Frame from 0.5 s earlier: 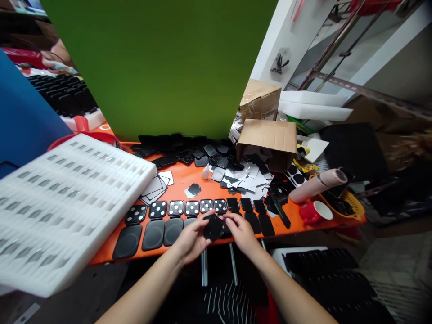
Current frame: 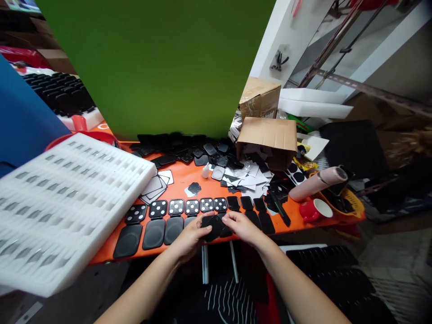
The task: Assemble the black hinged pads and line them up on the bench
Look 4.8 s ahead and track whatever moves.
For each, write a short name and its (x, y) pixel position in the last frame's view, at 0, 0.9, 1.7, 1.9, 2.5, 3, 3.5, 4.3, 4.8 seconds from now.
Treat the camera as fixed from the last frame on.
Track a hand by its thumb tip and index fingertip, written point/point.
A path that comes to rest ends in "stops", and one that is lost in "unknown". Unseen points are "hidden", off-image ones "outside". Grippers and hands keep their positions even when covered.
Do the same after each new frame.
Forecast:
black square insert pad: (212, 227) (212, 223) (218, 222) (223, 224) (228, 218) (234, 200) (221, 203) stops
left hand: (214, 227)/(215, 213) (214, 221)/(215, 214) (221, 221)/(220, 215) (221, 224)/(223, 213) (226, 231)/(224, 213) (223, 228)/(226, 221) (224, 231)/(229, 228) stops
right hand: (223, 218)/(224, 225) (225, 214)/(226, 223) (280, 194)/(278, 203) (268, 199)/(263, 202) (233, 216)/(232, 218) (234, 203)/(238, 208) (223, 203)/(229, 207) (222, 202)/(226, 208) (219, 201)/(225, 204)

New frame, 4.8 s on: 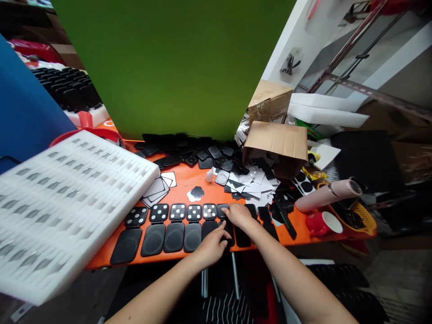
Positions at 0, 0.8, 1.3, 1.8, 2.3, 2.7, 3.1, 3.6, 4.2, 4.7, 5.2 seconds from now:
black square insert pad: hidden hidden (217, 234) (217, 231) (215, 233) (223, 222) (215, 229) (218, 218) (209, 211) stops
left hand: (224, 243)/(231, 241) (223, 233)/(226, 228) (213, 228)/(218, 221) (213, 232)/(214, 222) (202, 220)/(211, 218) (200, 220)/(210, 218) (211, 232)/(209, 227) (209, 233)/(210, 226) (217, 240)/(219, 242) (217, 240)/(218, 241) (213, 239)/(217, 239)
right hand: (222, 208)/(228, 211) (230, 215)/(223, 212) (223, 226)/(222, 229) (224, 234)/(219, 227) (226, 232)/(219, 226) (227, 224)/(229, 227) (222, 225)/(221, 231) (221, 219)/(224, 221) (213, 209)/(216, 214) stops

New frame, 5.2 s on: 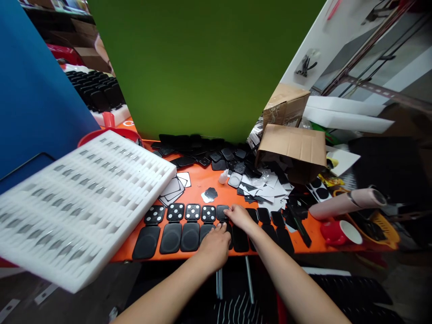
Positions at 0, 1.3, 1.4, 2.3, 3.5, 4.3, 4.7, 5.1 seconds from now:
black square insert pad: hidden (217, 216) (212, 215) (207, 213) (210, 211) stops
black square insert pad: hidden hidden hidden hidden (211, 193) (212, 211) (222, 218) (215, 236)
left hand: (230, 241)/(233, 241) (211, 241)/(215, 232) (210, 246)/(215, 234) (208, 247)/(215, 233) (207, 249)/(215, 235) (209, 213)/(207, 213) (227, 226)/(221, 216) (215, 238)/(216, 231)
right hand: (225, 211)/(229, 215) (221, 217)/(224, 223) (218, 214)/(221, 219) (211, 211)/(215, 215) (209, 197)/(214, 193) (249, 209)/(248, 212) (299, 220)/(298, 222) (218, 240)/(221, 244)

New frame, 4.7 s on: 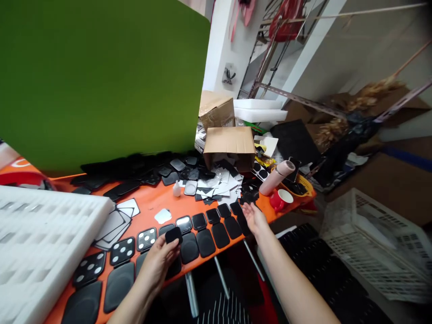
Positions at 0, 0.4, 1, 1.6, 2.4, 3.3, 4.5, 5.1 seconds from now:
black square insert pad: (173, 236) (171, 258) (150, 241) stops
black square insert pad: hidden hidden hidden hidden hidden hidden (136, 271) (134, 283)
left hand: (180, 242)/(174, 235) (169, 262)/(171, 253) (144, 284)/(150, 261) (144, 284)/(149, 262) (144, 283)/(148, 262) (143, 284)/(149, 261) (113, 265)/(134, 249) (111, 290)/(128, 269)
right hand: (247, 205)/(246, 207) (173, 261)/(178, 263) (148, 237)/(152, 240) (147, 237)/(151, 241) (147, 237)/(154, 239) (145, 262)/(134, 256) (147, 257)/(147, 260) (128, 299)/(135, 294)

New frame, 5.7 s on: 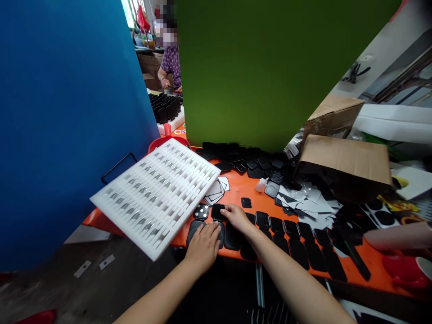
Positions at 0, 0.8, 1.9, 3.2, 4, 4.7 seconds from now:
right hand: (222, 210)/(225, 215) (221, 209)/(225, 214) (230, 212)/(223, 208) (366, 230)/(364, 230) (290, 231)/(286, 242) (282, 236)/(277, 239)

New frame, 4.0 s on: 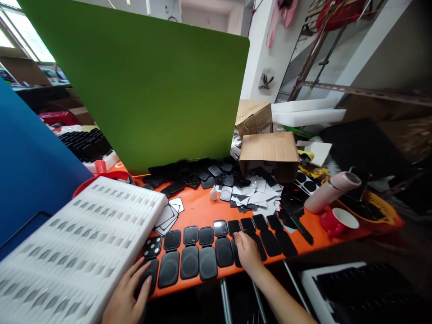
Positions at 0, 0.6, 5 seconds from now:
white foam tray: (81, 248) (81, 248) (80, 234)
left hand: (150, 279)/(151, 262) (136, 274)/(141, 257) (100, 294)/(91, 281)
right hand: (238, 233)/(238, 245) (234, 240)/(233, 245) (189, 214)/(191, 205)

